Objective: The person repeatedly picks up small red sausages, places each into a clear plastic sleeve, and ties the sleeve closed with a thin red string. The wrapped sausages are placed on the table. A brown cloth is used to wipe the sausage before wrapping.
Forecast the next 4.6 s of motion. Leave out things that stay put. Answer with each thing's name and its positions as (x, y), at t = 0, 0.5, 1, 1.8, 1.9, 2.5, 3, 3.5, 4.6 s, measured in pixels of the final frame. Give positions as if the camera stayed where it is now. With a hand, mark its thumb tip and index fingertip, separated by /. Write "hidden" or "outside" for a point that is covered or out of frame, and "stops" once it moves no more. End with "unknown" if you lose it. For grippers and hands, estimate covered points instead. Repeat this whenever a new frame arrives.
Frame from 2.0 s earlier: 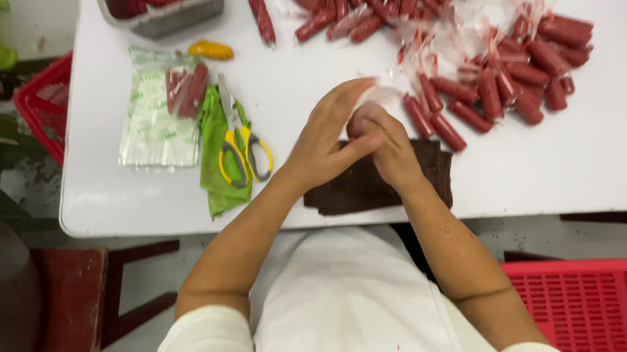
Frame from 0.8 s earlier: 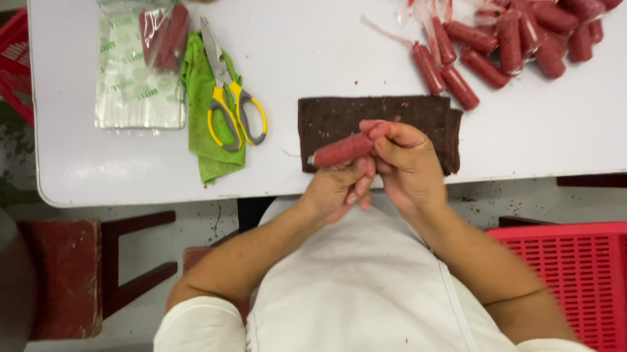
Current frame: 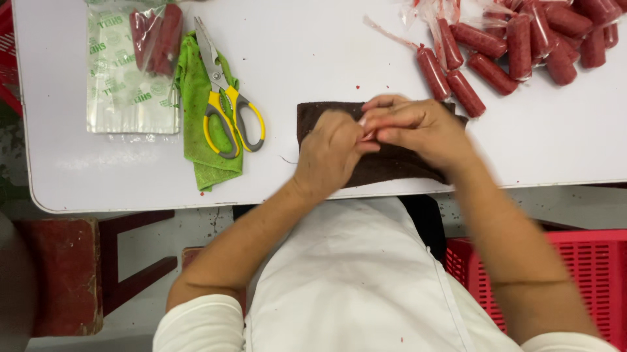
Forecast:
red sausage in clear plastic sleeve: (370, 133) (433, 75) (509, 4) outside stops
red sausage in clear plastic sleeve: outside outside outside (378, 135) (371, 146) (338, 191) (375, 158) (375, 121) hidden
left hand: (380, 151)/(364, 131) (391, 100)/(398, 106) outside (320, 108)/(319, 113) (279, 155)/(292, 131) (355, 176)/(363, 175) (369, 139)/(365, 135) (383, 157)/(368, 123) outside/(337, 5)
right hand: (378, 136)/(368, 128) (366, 112)/(368, 119) (500, 5)/outside (391, 121)/(384, 142) (373, 137)/(368, 147) (379, 175)/(379, 172) (373, 157)/(374, 155) (374, 122)/(375, 112) (408, 60)/(389, 59)

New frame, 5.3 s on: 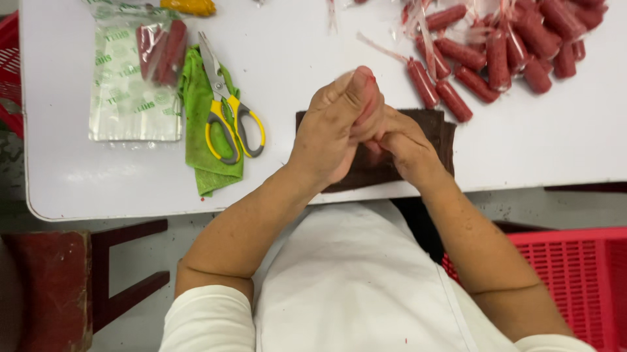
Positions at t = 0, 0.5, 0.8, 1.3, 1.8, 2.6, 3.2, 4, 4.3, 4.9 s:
red sausage in clear plastic sleeve: (372, 145) (343, 170) (380, 262) (347, 103) (368, 161) (384, 137) (410, 101) (440, 60) stops
red sausage in clear plastic sleeve: hidden hidden hidden hidden hidden hidden (369, 23) (343, 168) (344, 213) (368, 141)
left hand: (357, 67)/(358, 114) (320, 216)/(329, 224) (338, 245)/(336, 245) (365, 132)/(367, 139) (385, 188)/(369, 149) (348, 72)/(347, 81) outside (330, 222)/(337, 226) (349, 187)/(357, 183) (372, 125)/(361, 144)
right hand: (375, 129)/(366, 144) (327, 214)/(327, 211) (381, 260)/(378, 266) (363, 112)/(364, 113) (379, 157)/(367, 165) (375, 115)/(366, 129) (377, 5)/(369, 1) (336, 215)/(330, 215) (376, 192)/(371, 189) (385, 143)/(379, 143)

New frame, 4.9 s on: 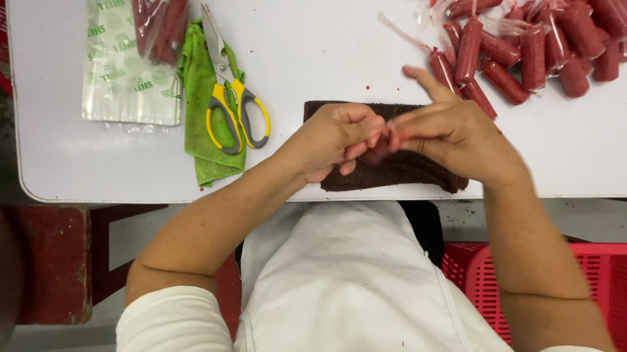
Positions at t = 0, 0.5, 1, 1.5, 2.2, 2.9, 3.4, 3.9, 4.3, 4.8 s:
red sausage in clear plastic sleeve: (380, 146) (376, 143) (370, 150) (364, 150) (368, 143) (469, 85) (549, 38) stops
red sausage in clear plastic sleeve: hidden hidden hidden hidden hidden outside (418, 76) (387, 131) (357, 138) (368, 137)
left hand: (385, 126)/(372, 146) (386, 144)/(370, 132) (380, 160)/(369, 119) (369, 131)/(369, 116) (396, 129)/(400, 136) outside (444, 17)/(463, 12) (473, 78)/(441, 102) (417, 25)/(406, 65) (390, 83)/(383, 107)
right hand: (397, 147)/(391, 146) (380, 139)/(374, 133) (368, 125)/(365, 118) (361, 130)/(393, 117) (370, 140)/(361, 134) (550, 11)/outside (422, 39)/(409, 64) (402, 121)/(398, 122) (382, 113)/(379, 130) (377, 127)/(366, 142)

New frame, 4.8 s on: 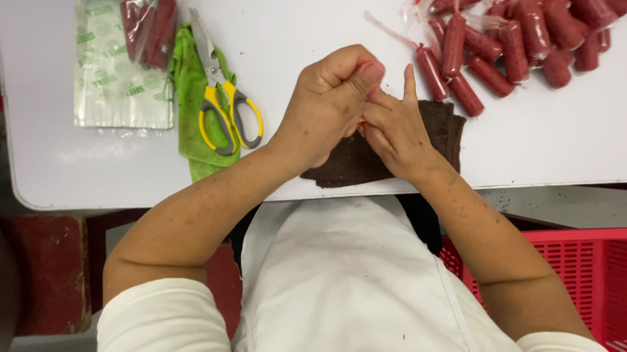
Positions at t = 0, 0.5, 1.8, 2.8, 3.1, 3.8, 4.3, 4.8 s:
red sausage in clear plastic sleeve: (361, 128) (329, 147) (362, 149) (362, 130) (382, 111) (437, 59) (485, 14) (485, 14)
red sausage in clear plastic sleeve: hidden hidden hidden outside outside outside (408, 87) (412, 176)
left hand: (378, 73)/(373, 97) (315, 201)/(324, 207) (360, 158)/(349, 151) (363, 134)/(368, 131) (370, 119)/(371, 130) outside (424, 89)/(404, 18) (366, 190)/(371, 197)
right hand: (368, 119)/(359, 135) (319, 192)/(311, 191) (385, 146)/(361, 159) (346, 135)/(364, 114) (371, 136)/(348, 129) (472, 28)/(458, 8) (397, 74)/(378, 85) (394, 167)/(391, 166)

